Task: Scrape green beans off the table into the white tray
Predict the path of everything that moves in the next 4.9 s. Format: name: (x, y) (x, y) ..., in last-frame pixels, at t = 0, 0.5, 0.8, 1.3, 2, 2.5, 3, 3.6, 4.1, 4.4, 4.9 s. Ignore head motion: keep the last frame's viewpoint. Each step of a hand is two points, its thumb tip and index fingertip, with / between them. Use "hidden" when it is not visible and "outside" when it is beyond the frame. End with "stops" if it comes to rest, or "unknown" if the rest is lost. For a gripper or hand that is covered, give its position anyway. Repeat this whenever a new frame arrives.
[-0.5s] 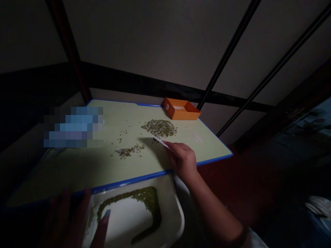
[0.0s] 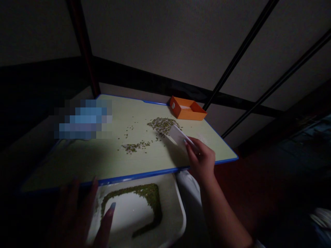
white plastic scraper: (181, 138) (154, 144) (147, 151) (170, 144) (173, 154) (175, 154) (172, 153) (173, 152) (175, 151) (172, 150) (169, 148)
small cluster of green beans: (135, 147) (135, 147) (131, 151) (133, 153) stops
right hand: (186, 145)/(182, 139) (159, 149)/(151, 143) (155, 156)/(144, 155) (178, 143)/(177, 143) (179, 147)/(182, 148) (182, 146)/(186, 147) (180, 143)/(183, 145) (180, 143)/(184, 145) (181, 142)/(185, 144) (179, 141)/(182, 143) (176, 140)/(180, 142)

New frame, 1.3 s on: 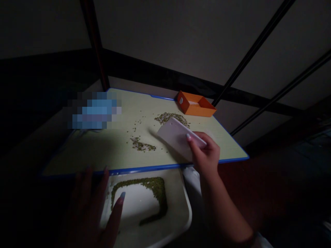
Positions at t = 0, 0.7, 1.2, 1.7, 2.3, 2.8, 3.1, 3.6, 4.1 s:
white plastic scraper: (178, 138) (180, 149) (183, 148) (180, 147) (181, 147) (182, 146) (180, 145) (177, 143) (177, 146)
right hand: (187, 138)/(185, 138) (187, 142)/(190, 143) (190, 141)/(194, 143) (188, 138)/(191, 140) (188, 138)/(191, 140) (190, 137)/(192, 140) (187, 136)/(190, 139) stops

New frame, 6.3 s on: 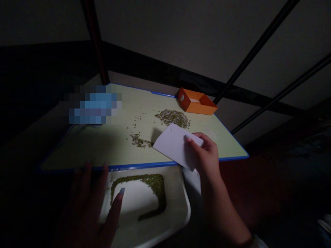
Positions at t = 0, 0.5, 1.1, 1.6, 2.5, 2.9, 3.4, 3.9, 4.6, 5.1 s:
right hand: (186, 138)/(189, 141) (190, 137)/(193, 141) (187, 136)/(190, 140) (188, 137)/(191, 141) (190, 135)/(193, 138) (188, 135)/(190, 138) (185, 135)/(188, 138) (187, 133)/(191, 135) (180, 134)/(184, 136) (179, 134)/(184, 136)

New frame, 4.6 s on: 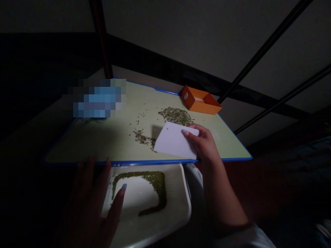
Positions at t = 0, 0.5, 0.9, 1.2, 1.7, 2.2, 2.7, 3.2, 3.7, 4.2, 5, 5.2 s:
white plastic scraper: (176, 141) (176, 141) (176, 140) (181, 140) (182, 141) (182, 139) (184, 138) (184, 139) (179, 140) (182, 140) (178, 140) (178, 140)
right hand: (184, 132)/(187, 134) (183, 132)/(188, 134) (183, 132)/(188, 134) (188, 131)/(192, 134) (191, 132)/(194, 135) (189, 130)/(192, 133) (193, 130)/(196, 133) (191, 130)/(195, 133) (188, 131)/(190, 134) (191, 132)/(193, 134) (187, 132)/(189, 135) (188, 132)/(190, 135)

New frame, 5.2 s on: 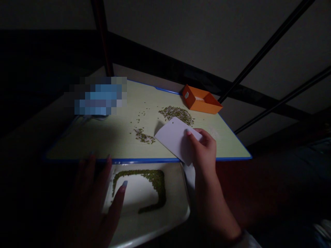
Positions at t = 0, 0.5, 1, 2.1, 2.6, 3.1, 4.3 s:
white plastic scraper: (178, 139) (179, 130) (189, 125) (175, 131) (176, 133) (175, 138) (201, 137)
right hand: (188, 131)/(189, 134) (186, 124)/(189, 126) (198, 120)/(200, 121) (184, 124)/(187, 126) (184, 127)/(188, 127) (183, 132)/(187, 132) (207, 132)/(205, 136)

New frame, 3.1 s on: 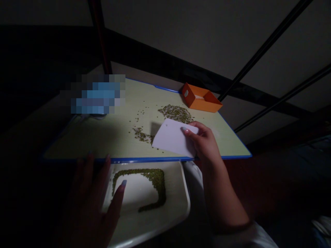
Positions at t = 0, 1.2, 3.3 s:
white plastic scraper: (175, 137) (201, 136) (177, 135)
right hand: (183, 130)/(187, 131) (207, 130)/(206, 135) (189, 131)/(189, 119)

